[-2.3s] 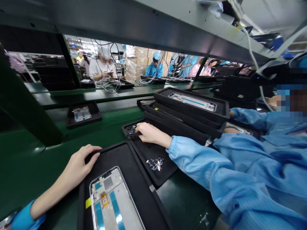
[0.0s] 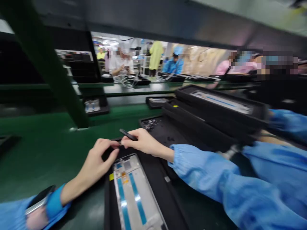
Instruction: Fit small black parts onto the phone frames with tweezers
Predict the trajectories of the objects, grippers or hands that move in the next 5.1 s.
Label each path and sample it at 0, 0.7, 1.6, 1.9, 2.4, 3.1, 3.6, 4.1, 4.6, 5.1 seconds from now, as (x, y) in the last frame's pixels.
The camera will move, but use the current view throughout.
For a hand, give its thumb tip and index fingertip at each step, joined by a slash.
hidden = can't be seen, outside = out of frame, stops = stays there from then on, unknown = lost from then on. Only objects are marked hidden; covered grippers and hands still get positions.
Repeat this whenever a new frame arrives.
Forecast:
black tweezers: (129, 135) (129, 146) (127, 154) (127, 155) (124, 161) (124, 158) (125, 146) (123, 146) (136, 135) (127, 143)
small black part: (120, 144) (119, 152) (117, 163) (117, 163) hidden hidden hidden hidden (123, 161) (123, 161)
left hand: (117, 150)/(118, 149) (117, 153)/(120, 157) (113, 167)/(117, 161) (113, 167)/(117, 162) (112, 167)/(119, 166) (113, 168)/(119, 167) (116, 162)/(117, 168) (118, 164)/(118, 170) (110, 174)/(119, 167) (112, 172)/(119, 168)
right hand: (121, 142)/(122, 148) (123, 151)/(124, 153) (124, 159)/(122, 161) (123, 160)/(122, 161) (124, 162)/(122, 162) (125, 161)/(122, 161) (126, 159)/(122, 161) (124, 160)/(122, 161) (124, 136)/(128, 149) (120, 149)/(121, 150)

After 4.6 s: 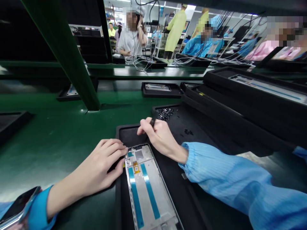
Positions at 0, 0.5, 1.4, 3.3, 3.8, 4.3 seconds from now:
black tweezers: (152, 123) (141, 130) (141, 129) hidden hidden (166, 186)
black tray with phone frame: (153, 182) (153, 182) (153, 182) hidden (114, 89) (117, 80)
black tray with phone frame: (160, 89) (160, 89) (160, 89) (142, 88) (133, 66) (124, 181)
left hand: (122, 160)/(131, 154) (124, 158)/(131, 155) (130, 148)/(133, 149) unknown
right hand: (139, 123)/(141, 137) (133, 137)/(134, 137) (134, 134)/(136, 136) (143, 94)/(143, 90) (159, 74)/(151, 70) (164, 161)/(152, 162)

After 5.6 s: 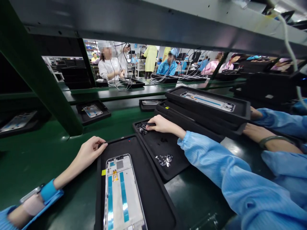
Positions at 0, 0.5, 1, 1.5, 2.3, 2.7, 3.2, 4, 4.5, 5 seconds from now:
black tweezers: (151, 125) (149, 127) (151, 124) (128, 136) (126, 149) (121, 150) (124, 157) (121, 162) (118, 164) (121, 151)
small black part: hidden hidden hidden (122, 148) (120, 155) (114, 159) (115, 165) hidden hidden hidden
left hand: (108, 144)/(105, 144) (108, 144)/(105, 144) (108, 144)/(106, 144) (121, 150)/(122, 149) (119, 155)/(119, 160) (108, 162)/(113, 157) (110, 169)/(113, 168) (110, 167)/(112, 169) (110, 168)/(116, 166) (112, 168)/(117, 170)
right hand: (147, 129)/(147, 130) (146, 131)/(144, 131) (147, 130)/(147, 130) (123, 145)/(126, 147) (123, 152)/(121, 154) (119, 154)/(121, 158) (122, 162)/(121, 164) (120, 165)/(120, 165) (120, 165)/(119, 166) (121, 160)/(119, 163)

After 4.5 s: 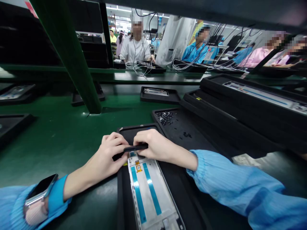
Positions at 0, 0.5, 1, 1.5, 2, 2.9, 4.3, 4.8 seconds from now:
black tweezers: (136, 148) (139, 137) (133, 133) (152, 126) (144, 129) (144, 129) (144, 128) hidden
black tray with phone frame: (154, 185) (154, 185) (154, 185) (154, 185) (154, 185) (154, 185) (154, 185) (144, 158)
black tray with phone frame: (158, 95) (158, 95) (158, 95) (158, 95) (158, 95) (158, 95) (158, 95) (136, 94)
left hand: (127, 151)/(134, 150) (130, 151)/(134, 154) (133, 152)/(132, 157) (129, 152)/(132, 156) (132, 148)/(135, 150) (131, 151)/(133, 154) (141, 192)/(144, 194) unknown
right hand: (138, 150)/(136, 150) (139, 145)/(136, 148) (138, 148)/(136, 148) (140, 121)/(140, 136) (136, 133)/(140, 134) (136, 137)/(138, 138) (137, 132)/(139, 136) (148, 103)/(147, 98)

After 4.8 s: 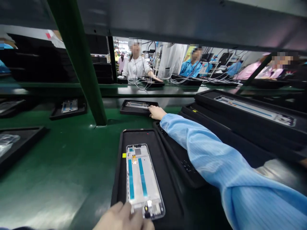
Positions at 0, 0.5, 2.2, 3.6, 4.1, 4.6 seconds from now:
black tweezers: hidden hidden (183, 131) (176, 128) (175, 132) (179, 128)
black tray with phone frame: (148, 167) (140, 149) (134, 107) (129, 107) (124, 105) (124, 103)
black tray with phone frame: (138, 107) (133, 100) (155, 183) (156, 179) stops
right hand: (149, 115)/(148, 110) (147, 104)/(146, 101) (177, 135)/(175, 136) (171, 131)/(169, 132) stops

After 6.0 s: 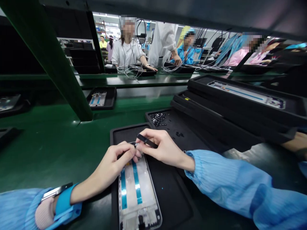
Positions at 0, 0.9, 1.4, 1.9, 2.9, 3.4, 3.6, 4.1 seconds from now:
black tweezers: (147, 141) (148, 143) (149, 138) (146, 144) (143, 159) (146, 143) (148, 139) (144, 136)
small black part: (135, 146) (136, 148) (136, 147) (136, 153) (133, 151) (135, 146) (135, 145) (133, 143)
left hand: (137, 150)/(137, 164) (135, 148)/(137, 164) (136, 148)/(137, 162) (137, 152)/(136, 168) (132, 147)/(128, 169) (136, 149)/(135, 151) (135, 147)/(134, 154) (126, 145)/(129, 144)
right hand: (138, 148)/(137, 144) (139, 150)/(135, 148) (138, 149)/(136, 148) (138, 154)/(137, 154) (136, 158)/(134, 155) (137, 148)/(142, 154) (138, 145)/(141, 150) (139, 142)/(138, 145)

